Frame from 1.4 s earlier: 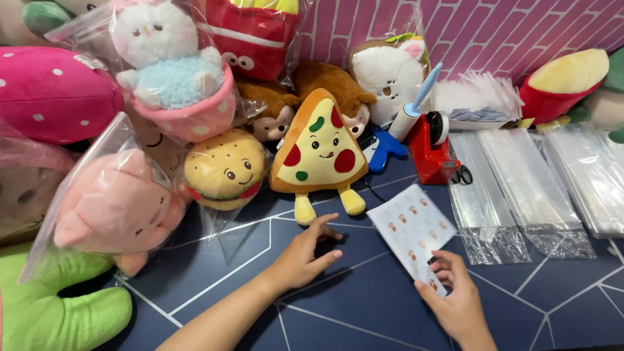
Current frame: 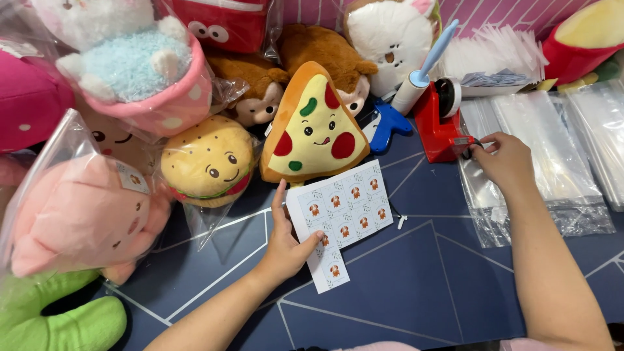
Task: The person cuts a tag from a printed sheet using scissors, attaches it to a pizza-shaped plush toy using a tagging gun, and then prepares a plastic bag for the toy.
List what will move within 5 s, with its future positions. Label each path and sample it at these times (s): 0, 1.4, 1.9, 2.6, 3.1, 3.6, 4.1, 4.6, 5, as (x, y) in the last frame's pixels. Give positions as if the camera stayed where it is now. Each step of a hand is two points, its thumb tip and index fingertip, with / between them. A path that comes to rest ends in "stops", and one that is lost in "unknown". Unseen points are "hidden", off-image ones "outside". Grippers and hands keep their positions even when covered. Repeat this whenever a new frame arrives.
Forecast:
printed sheet of dog tags: (339, 216) (337, 202) (315, 117) (319, 133) (316, 139) (336, 153) (337, 141) (344, 141) (337, 138)
black-handled scissors: (472, 142) (498, 173) (380, 214) (351, 250) (347, 251) (351, 253) (354, 246) stops
left hand: (321, 231)/(281, 182) (296, 207)/(268, 164) (261, 145)/(214, 112) (278, 159)/(235, 127) (281, 160)/(239, 126) (298, 173)/(260, 129) (299, 176)/(257, 125) (300, 178)/(242, 119) (298, 174)/(275, 129)
right hand: (474, 146)/(480, 143) (507, 212)/(482, 185) (400, 263)/(369, 213) (373, 288)/(350, 260) (370, 290)/(348, 261) (361, 285)/(346, 255) (362, 280)/(349, 248) (358, 277)/(349, 246) (361, 274)/(349, 242)

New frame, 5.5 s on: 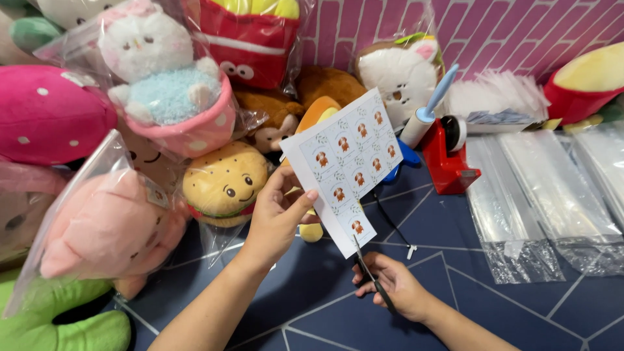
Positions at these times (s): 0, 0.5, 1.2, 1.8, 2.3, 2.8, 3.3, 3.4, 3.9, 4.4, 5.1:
printed sheet of dog tags: (346, 164) (351, 170) (349, 173) (350, 174) (350, 173) (350, 173) (350, 172) (350, 172) (350, 172) (359, 150) (358, 149)
black-handled scissors: (366, 268) (370, 269) (371, 266) (369, 265) (369, 263) (369, 262) (367, 262) (367, 262) (366, 260) (366, 257) (365, 253)
left hand: (314, 190)/(312, 174) (310, 184)/(302, 172) (310, 186)/(300, 170) (310, 186)/(299, 172) (309, 186)/(299, 171) (309, 185)/(297, 173) (308, 184)/(298, 172) stops
right hand: (374, 299)/(357, 266) (383, 304)/(360, 269) (386, 305)/(369, 277) (385, 306)/(369, 276) (380, 300)/(372, 280) (380, 299)/(372, 281) (379, 300)/(373, 283) (377, 299)/(373, 283) (376, 298)/(373, 283) (369, 289)/(372, 280) (369, 285)/(372, 278)

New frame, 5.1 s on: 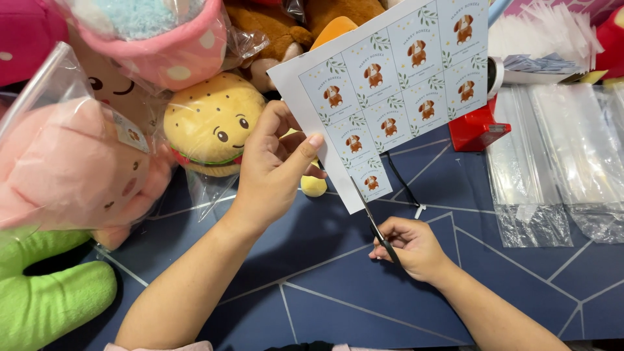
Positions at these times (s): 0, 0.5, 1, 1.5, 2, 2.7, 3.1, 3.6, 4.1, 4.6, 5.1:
printed sheet of dog tags: (387, 98) (395, 113) (394, 111) (395, 111) (410, 130) (406, 124) (407, 123) (414, 137) (414, 140) (417, 107) (388, 111)
black-handled scissors: (371, 218) (374, 223) (376, 222) (374, 219) (377, 225) (377, 223) (377, 223) (381, 228) (386, 230) (415, 210) (437, 198)
left hand: (318, 135)/(308, 128) (329, 148)/(319, 141) (327, 144)/(319, 138) (329, 145)/(320, 138) (343, 157)/(337, 148) (343, 154)/(340, 141) (342, 153)/(339, 141) (351, 164)/(348, 152) (342, 159)/(345, 141) (346, 160)/(348, 153) (377, 191)/(372, 168)
right hand: (373, 252)/(377, 245) (374, 256)/(381, 250) (376, 255)/(382, 250) (374, 253)/(382, 248) (374, 255)/(376, 244) (371, 250)/(376, 243) (371, 249)/(376, 244) (371, 251)/(376, 242) (376, 253)/(382, 239) (408, 240)/(406, 224) (428, 238)/(417, 218)

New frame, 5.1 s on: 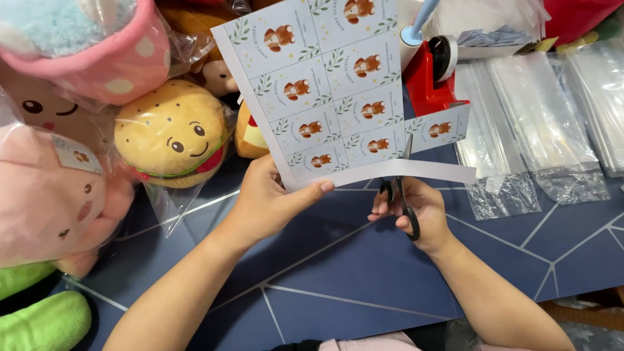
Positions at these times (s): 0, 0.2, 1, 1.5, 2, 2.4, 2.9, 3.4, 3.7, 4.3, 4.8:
printed sheet of dog tags: (336, 99) (338, 101) (348, 107) (348, 111) (346, 111) (347, 110) (347, 109) (347, 109) (347, 109) (346, 107) (344, 104)
left hand: (335, 182)/(329, 160) (331, 181)/(325, 158) (322, 184)/(322, 162) (322, 188)/(323, 166) stops
right hand: (396, 221)/(386, 202) (397, 224)/(386, 203) (399, 231)/(382, 203) (397, 230)/(382, 206) (393, 229)/(382, 208) (388, 224)/(381, 209) (385, 219)/(381, 207) (383, 218)/(380, 208) (382, 217)/(381, 209) (379, 216)/(382, 213) (376, 215)/(381, 214)

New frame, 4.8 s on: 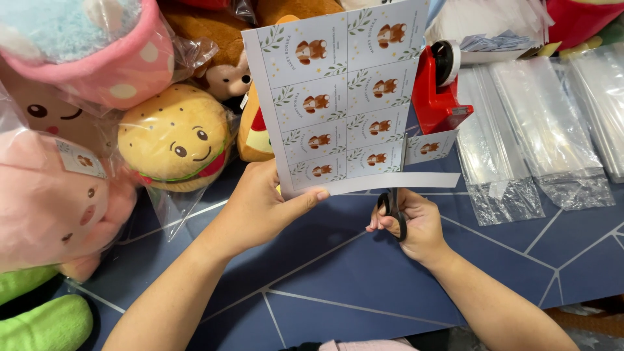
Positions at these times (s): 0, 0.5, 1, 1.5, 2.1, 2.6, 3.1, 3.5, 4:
printed sheet of dog tags: (346, 109) (348, 119) (349, 122) (354, 125) (299, 83) (331, 101) (369, 122) (372, 138) (367, 160)
black-handled scissors: (397, 189) (390, 192) (388, 195) (392, 198) (379, 190) (444, 145) (544, 125) (515, 110) (485, 111)
left hand: (324, 194)/(324, 170) (329, 194)/(328, 174) (329, 198)/(332, 171) (331, 200)/(335, 170) (309, 175)/(303, 148) (291, 182)/(303, 169) (284, 190)/(301, 159) (277, 189)/(288, 169) (280, 175)/(280, 159)
right hand: (378, 219)/(383, 218) (382, 219)/(378, 216) (384, 217)/(376, 215) (381, 210)/(378, 218) (367, 196)/(372, 195) (427, 159)/(428, 160) (525, 132)/(520, 142) (510, 119)/(524, 122) (486, 124)/(495, 128)

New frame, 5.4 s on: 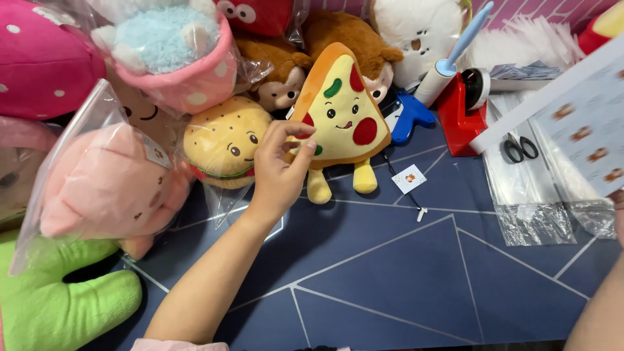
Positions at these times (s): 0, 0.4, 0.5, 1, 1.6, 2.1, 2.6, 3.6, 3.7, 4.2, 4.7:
printed sheet of dog tags: (580, 127) (604, 135) (601, 136) (584, 144) stops
small cut dog tag: (409, 178) (409, 178) (409, 178) (409, 178) (409, 178) (410, 176) (424, 170) (381, 189) (379, 188) (370, 202) (386, 209)
left hand: (311, 140)/(313, 131) (337, 155)/(319, 122) (336, 159)/(322, 127) (321, 159)/(321, 129) (320, 160)/(330, 133) (334, 164)/(332, 132) (335, 166)/(333, 132) (384, 206)/(385, 179) (383, 202)/(384, 180) (371, 208)/(366, 205) (379, 213)/(377, 210)
right hand: (609, 173)/(607, 156) outside unknown

